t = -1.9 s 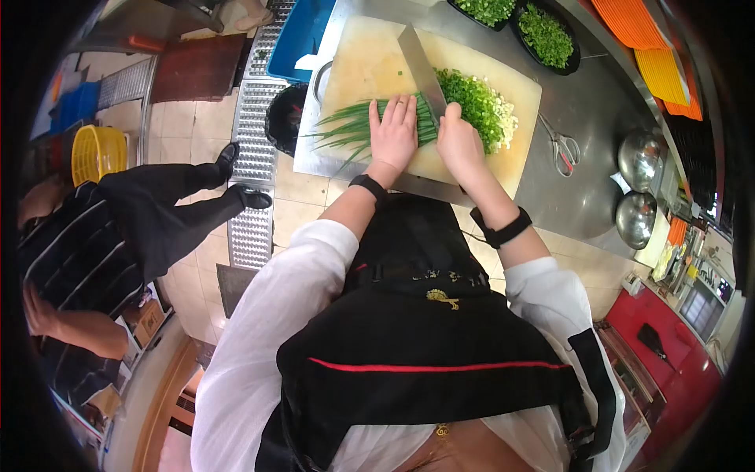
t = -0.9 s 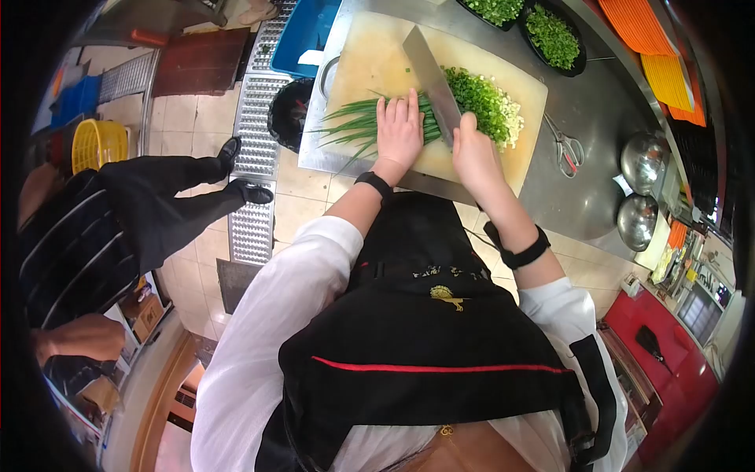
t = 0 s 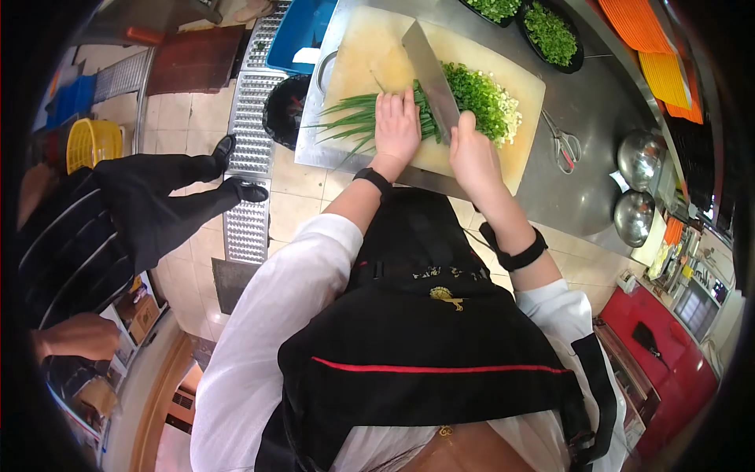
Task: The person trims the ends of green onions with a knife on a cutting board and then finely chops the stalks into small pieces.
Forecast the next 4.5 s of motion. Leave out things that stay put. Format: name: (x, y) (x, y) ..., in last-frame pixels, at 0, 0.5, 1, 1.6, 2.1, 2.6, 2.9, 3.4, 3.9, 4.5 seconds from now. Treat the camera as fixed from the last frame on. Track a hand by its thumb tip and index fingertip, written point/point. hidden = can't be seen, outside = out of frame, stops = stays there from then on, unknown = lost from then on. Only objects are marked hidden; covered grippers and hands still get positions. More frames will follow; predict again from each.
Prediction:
steel cleaver knife: (433, 79) (424, 90) (415, 72) (425, 98) (415, 70) (419, 97) (405, 69) (423, 83) stops
left hand: (416, 109)/(410, 88) (414, 108)/(409, 86) (407, 112)/(403, 92) (408, 112)/(404, 93) (407, 110)/(403, 92) (406, 113)/(398, 92) (404, 114)/(400, 94) (408, 108)/(397, 83) (408, 131)/(411, 93) (416, 131)/(409, 99)
right hand: (454, 129)/(465, 128) (444, 145)/(450, 140) (435, 127)/(442, 122) (450, 151)/(456, 145) (436, 116)/(445, 115) (443, 151)/(449, 145) (425, 118)/(435, 118) (443, 127)/(454, 127) (445, 124)/(456, 123) (448, 122)/(458, 121)

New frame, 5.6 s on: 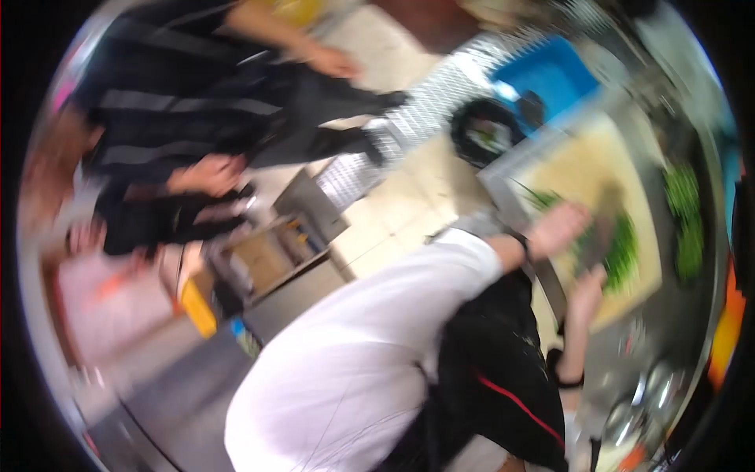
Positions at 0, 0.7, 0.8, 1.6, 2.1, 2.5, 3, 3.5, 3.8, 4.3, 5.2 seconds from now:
steel cleaver knife: (597, 236) (599, 232) (597, 233) (611, 198) (602, 234) (604, 213) (600, 227) (609, 204) (602, 222) (597, 216) (610, 217)
right hand: (583, 271)/(587, 270) (585, 271)/(592, 262) (583, 273)/(592, 266) (595, 242)/(601, 247) (584, 282)/(590, 284) (585, 257)/(590, 260) (585, 271)/(590, 275) (595, 244)/(600, 250) (586, 267)/(592, 272) (577, 263)/(582, 265) (596, 256)/(601, 261)

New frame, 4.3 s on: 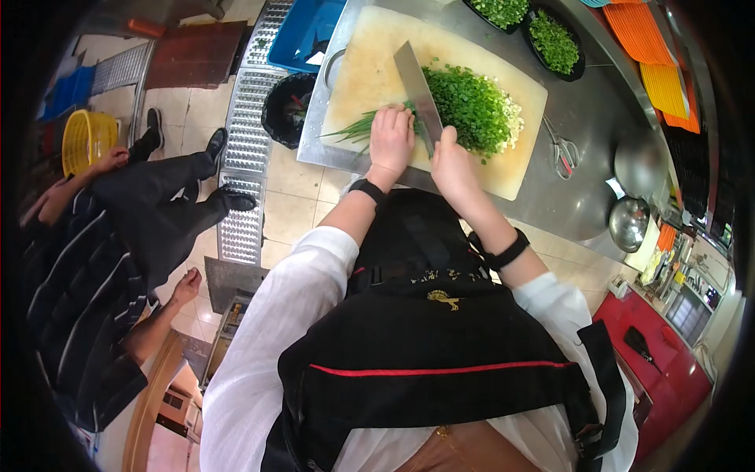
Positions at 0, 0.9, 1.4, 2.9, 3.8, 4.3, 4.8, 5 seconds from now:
steel cleaver knife: (419, 92) (434, 80) (433, 78) (428, 69) (428, 70) (423, 89) (418, 71) (418, 71)
bunch of green onions: (379, 124) (389, 120) (398, 118) (392, 121) (391, 124) (390, 123) (394, 123) (396, 122)
left hand: (410, 119)/(408, 113) (410, 129)/(408, 102) (426, 118)/(422, 96) (417, 115)/(418, 109) (413, 117)/(416, 113) (414, 114)/(414, 111) (414, 134)/(413, 112) (410, 140)/(406, 111)
right hand: (437, 145)/(445, 143) (451, 123)/(461, 123) (448, 125)/(458, 125) (447, 114)/(456, 113) (445, 116)/(456, 115) (443, 143)/(450, 138) (435, 119)/(445, 115) (434, 119)/(446, 116)

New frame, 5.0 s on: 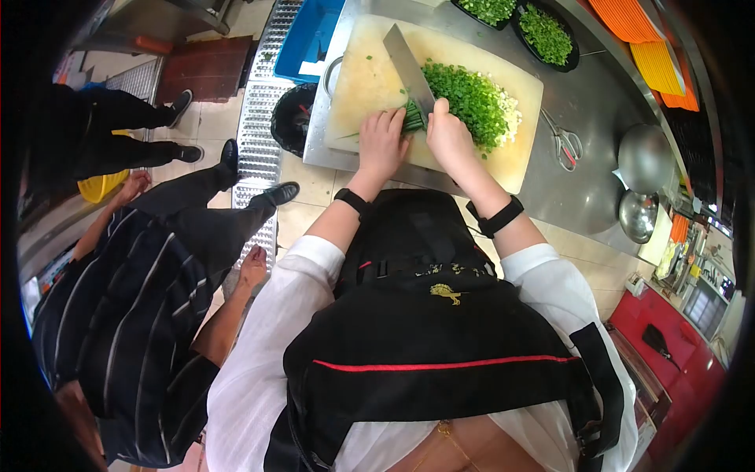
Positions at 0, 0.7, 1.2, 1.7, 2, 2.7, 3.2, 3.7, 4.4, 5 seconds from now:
steel cleaver knife: (410, 72) (415, 70) (419, 92) (404, 69) (411, 76) (409, 71) (406, 80) (412, 77) (406, 73) (402, 71)
left hand: (408, 139)/(402, 111) (407, 125)/(410, 113) (410, 125)/(413, 116) (407, 128)/(413, 117) (404, 125)/(411, 115) stops
right hand: (429, 116)/(440, 113) (439, 112)/(449, 109) (448, 141)/(454, 135) (431, 116)/(437, 111) (439, 116)/(445, 113) (433, 105)/(443, 103) (426, 126)/(437, 122) (441, 117)/(446, 114) (430, 106)/(440, 105) (422, 111)/(432, 109)

